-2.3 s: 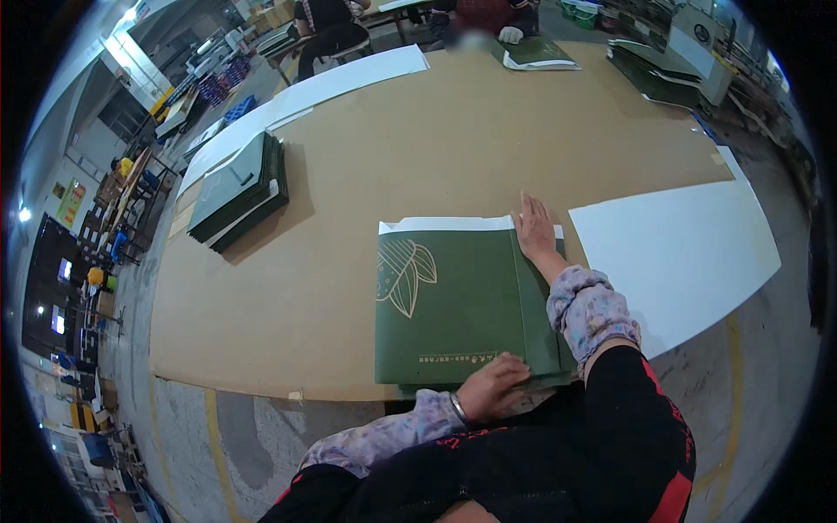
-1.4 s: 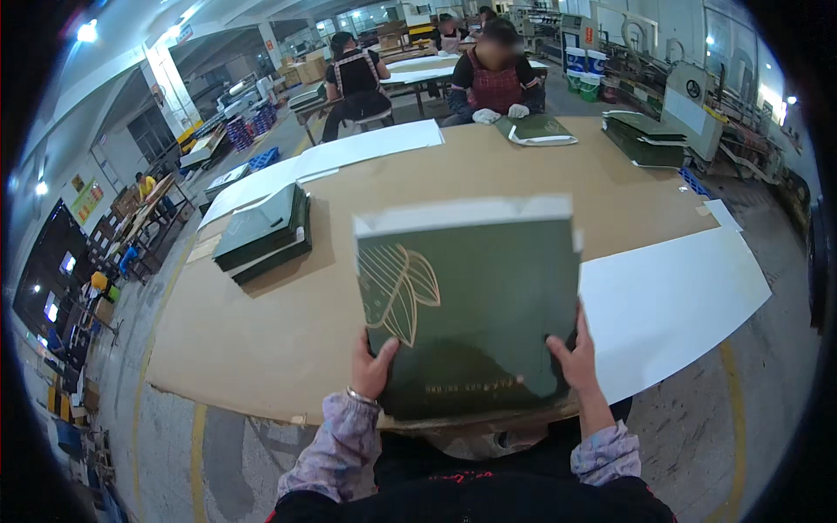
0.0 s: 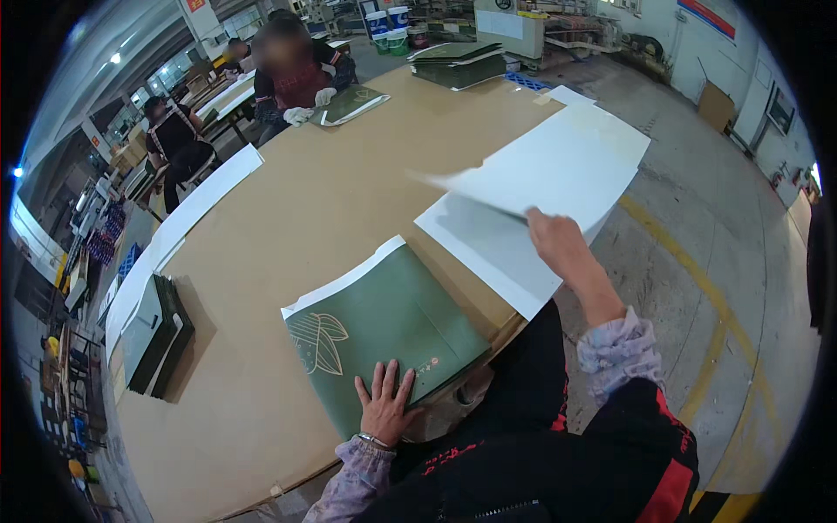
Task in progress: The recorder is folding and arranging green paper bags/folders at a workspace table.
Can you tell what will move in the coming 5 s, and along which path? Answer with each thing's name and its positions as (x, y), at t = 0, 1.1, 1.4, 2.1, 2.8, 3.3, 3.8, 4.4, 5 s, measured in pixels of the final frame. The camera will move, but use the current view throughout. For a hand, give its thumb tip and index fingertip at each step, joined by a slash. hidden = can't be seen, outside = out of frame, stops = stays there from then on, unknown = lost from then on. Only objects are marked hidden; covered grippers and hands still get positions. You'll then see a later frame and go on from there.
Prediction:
green and white paper bag sheet: (549, 170) (368, 319) (370, 329) (372, 315) (372, 321) (364, 330) (372, 315) (421, 277) (417, 284)
left hand: (422, 412)/(411, 372) (384, 436)/(374, 418) (369, 409)/(366, 393) (389, 384)/(375, 392) (253, 462)/(260, 457) (360, 382)/(367, 382) (379, 380)/(365, 374) (419, 333)/(381, 310) (409, 382)/(371, 339)
right hand: (533, 226)/(533, 223) (431, 351)/(418, 344) (435, 362)/(423, 358) (389, 375)/(365, 356) (434, 332)/(413, 306) unknown

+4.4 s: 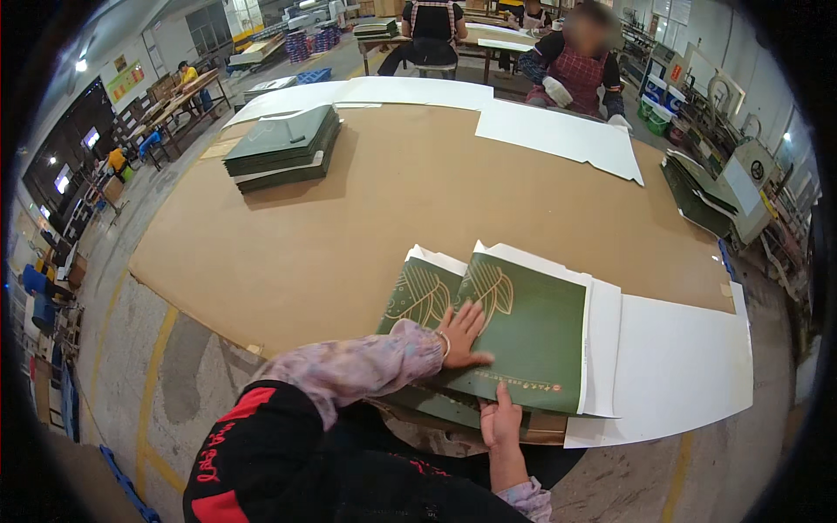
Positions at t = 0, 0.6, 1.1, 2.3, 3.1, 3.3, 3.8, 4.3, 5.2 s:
green and white paper bag sheet: (530, 327) (520, 331) (445, 315) (440, 341) (427, 334) (424, 335) (422, 332) (427, 341) (420, 326)
left hand: (490, 369)/(482, 320) (445, 395)/(458, 339) (405, 399)/(419, 364) (479, 445)/(506, 411) (482, 452)/(505, 419) (477, 456)/(504, 421) (484, 447)/(501, 411) (449, 458)/(466, 445) (449, 399)/(452, 408)
right hand: (502, 384)/(506, 373) (501, 386)/(505, 373) (434, 379)/(439, 368) (556, 416)/(555, 405) (528, 375)/(529, 354) (497, 330)/(512, 305) (504, 331)/(512, 309) (496, 423)/(526, 381) (476, 429)/(484, 389)

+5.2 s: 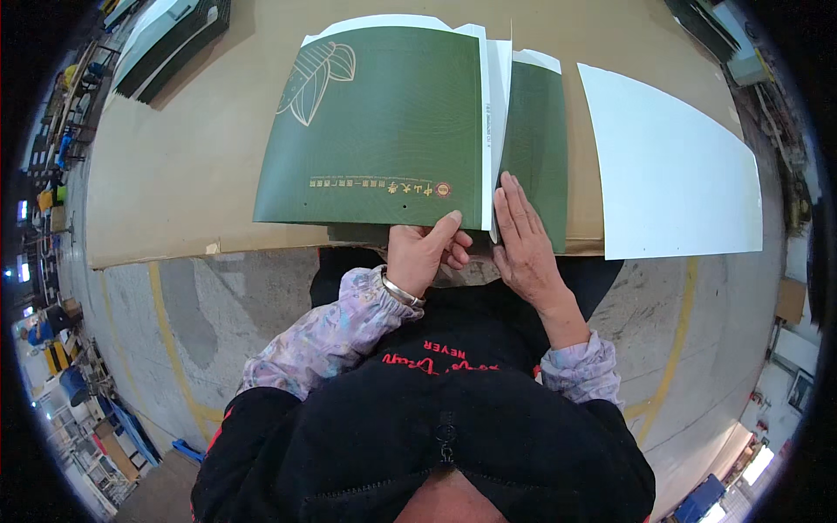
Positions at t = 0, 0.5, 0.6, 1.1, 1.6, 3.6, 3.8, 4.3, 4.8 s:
left hand: (455, 212)/(462, 223) (447, 212)/(456, 236) (450, 212)/(459, 236) (453, 221)/(456, 237) (455, 227)/(455, 248) (461, 232)/(460, 254) stops
right hand: (498, 246)/(498, 188) (483, 246)/(489, 191) (484, 245)/(488, 192) (476, 239)/(479, 191) (479, 244)/(476, 197) (482, 157)/(488, 110) (481, 157)/(487, 111) (505, 130)/(506, 99) (503, 113)/(501, 92)

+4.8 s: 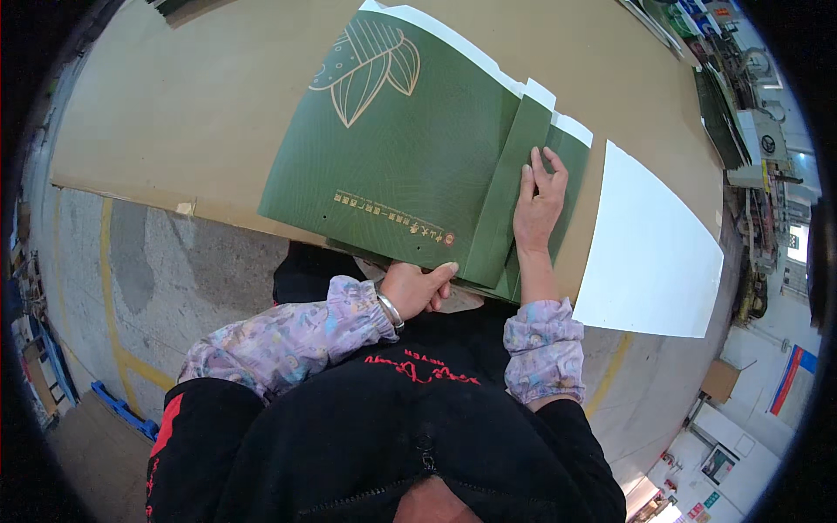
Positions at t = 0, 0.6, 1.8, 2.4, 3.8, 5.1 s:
green and white paper bag sheet: (405, 150) (412, 157) (423, 164) (425, 157) (433, 155) (438, 156)
left hand: (453, 267)/(445, 290) (455, 229)/(457, 168) (476, 237)/(480, 180) (482, 232)/(488, 171) (497, 176)/(501, 125) unknown
right hand: (527, 169)/(533, 148) (530, 170)/(536, 148) (523, 232)/(531, 214) (537, 205)/(549, 184) (529, 160)/(540, 139) (550, 126)/(564, 109)

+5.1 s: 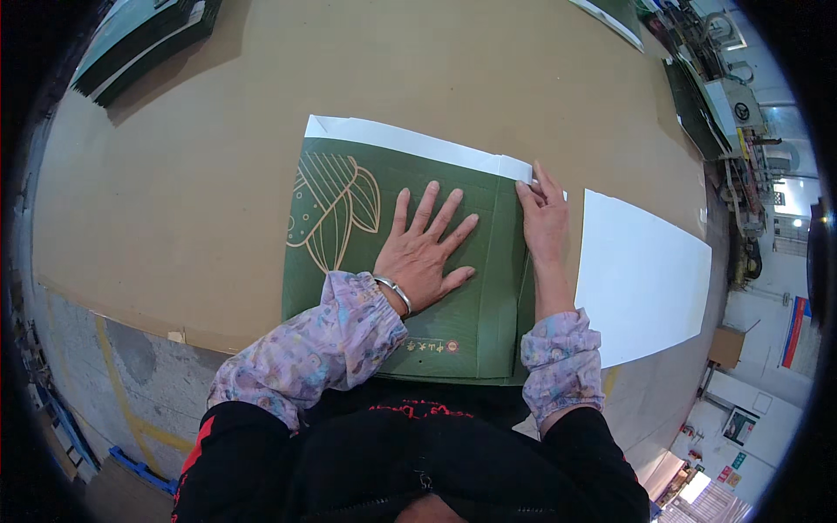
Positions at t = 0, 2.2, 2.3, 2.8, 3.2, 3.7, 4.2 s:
stack of folded green paper bags: (526, 307) (526, 307) (526, 307) (471, 331) (424, 374) stops
green and white paper bag sheet: (408, 248) (411, 252) (411, 252) (432, 254) (412, 333) stops
green and white paper bag sheet: (641, 275) (641, 275) (641, 275) (641, 275) (641, 275) (673, 283) (473, 188)
right hand: (521, 187)/(535, 164) (477, 117)/(505, 86) (491, 109)/(520, 83) (496, 323)/(535, 290) (541, 338)/(582, 318) (661, 336)/(659, 333) (323, 405)/(304, 374)

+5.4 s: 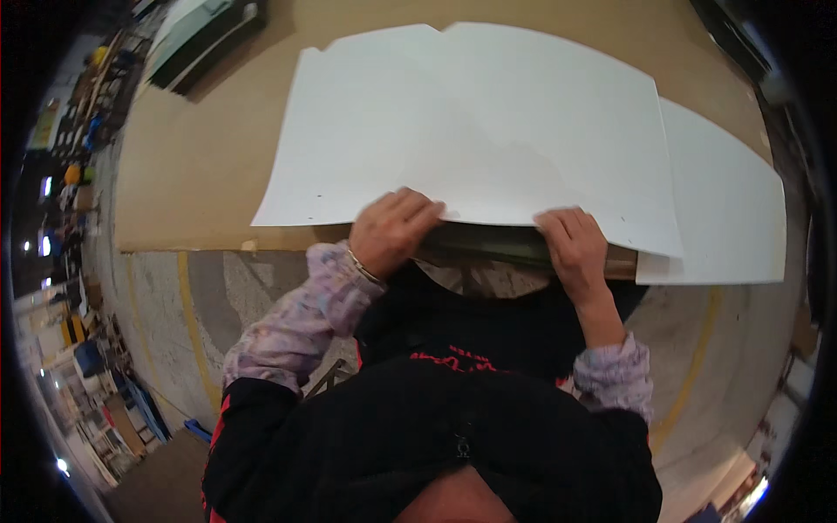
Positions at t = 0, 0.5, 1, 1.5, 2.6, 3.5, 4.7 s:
green and white paper bag sheet: (471, 137) (484, 135) (474, 132) (471, 133) (559, 151) (476, 129) (461, 145)
left hand: (432, 221)/(438, 209) (400, 193)/(378, 192) (408, 213)/(414, 206) (431, 195)/(427, 207) (526, 109)/(490, 54) (483, 265)/(481, 196) (543, 283)/(564, 230)
right hand: (543, 230)/(543, 220) (567, 202)/(577, 159) (555, 197)/(537, 164) (530, 210)/(533, 167) (550, 216)/(549, 198) (547, 202)/(539, 198) (581, 243)/(594, 204)

